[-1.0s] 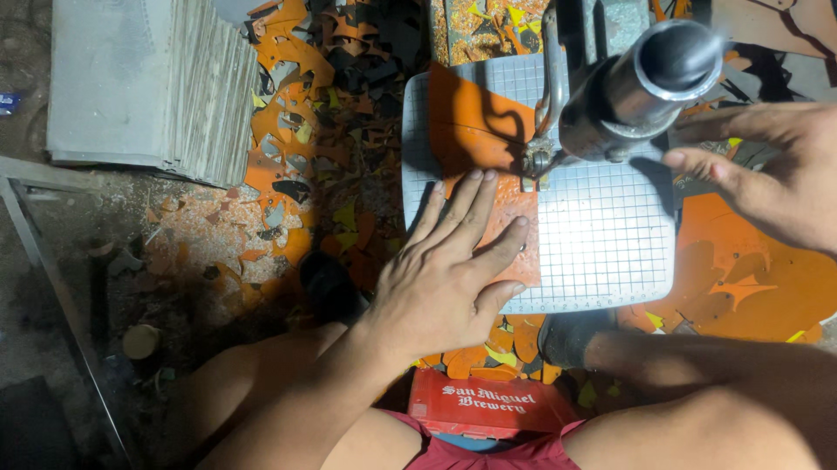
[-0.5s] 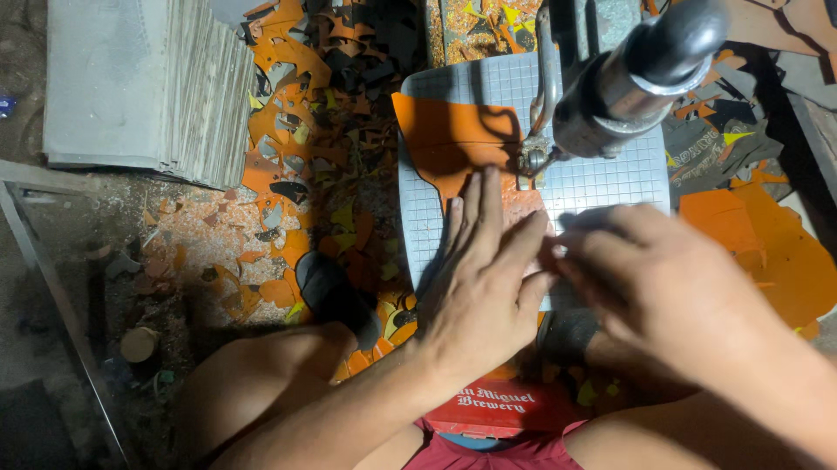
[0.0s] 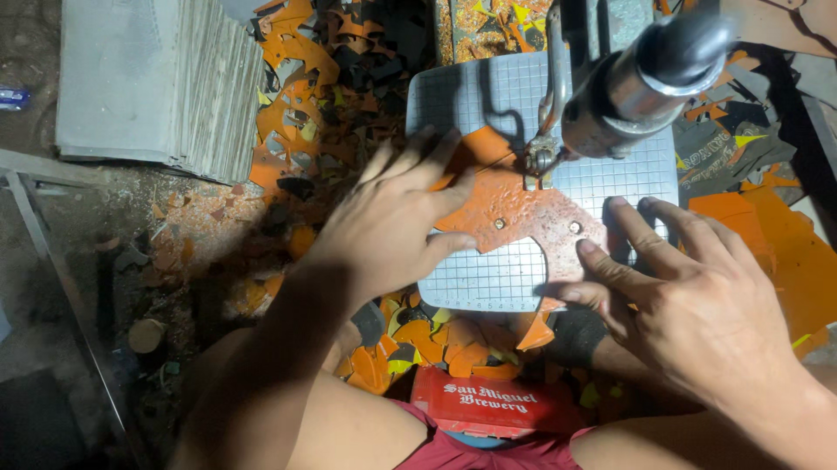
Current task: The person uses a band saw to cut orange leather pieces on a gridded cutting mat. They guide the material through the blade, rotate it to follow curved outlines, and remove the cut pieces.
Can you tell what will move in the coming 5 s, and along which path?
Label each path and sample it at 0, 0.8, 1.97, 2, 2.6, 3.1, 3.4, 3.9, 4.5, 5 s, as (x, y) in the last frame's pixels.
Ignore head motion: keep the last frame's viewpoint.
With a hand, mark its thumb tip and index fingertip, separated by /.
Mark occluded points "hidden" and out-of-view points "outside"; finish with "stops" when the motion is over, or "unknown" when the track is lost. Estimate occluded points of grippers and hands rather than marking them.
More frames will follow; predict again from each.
orange leather piece with rounded edge: (489, 198) (486, 192) (491, 168) (491, 168) (490, 149) (489, 111) (490, 103) (440, 136) (468, 369) (508, 372)
reddish-orange pointed leather piece with stud: (573, 232) (561, 209) (567, 181) (567, 181) (571, 168) (587, 184) (578, 201) (605, 209) (614, 217) (614, 217)
triangular orange leather offcut: hidden hidden hidden hidden hidden (493, 71) (486, 63) (506, 76) (499, 112) (499, 112)
left hand: (469, 236)/(468, 172) (478, 233)/(465, 176) (489, 217)/(468, 172) (489, 216)/(468, 172) (485, 197)/(478, 145) (487, 187)/(483, 126) (504, 162)/(481, 88) (387, 129)/(397, 112) (444, 340)/(444, 330) (471, 368)/(482, 348)
right hand: (575, 302)/(592, 251) (565, 256)/(580, 220) (573, 211)/(576, 175) (574, 210)/(577, 174) (573, 198)/(577, 168) (577, 167)/(583, 148) (560, 167)/(573, 130) (602, 179)/(618, 146) (737, 185)/(722, 166) (743, 162)/(734, 142)

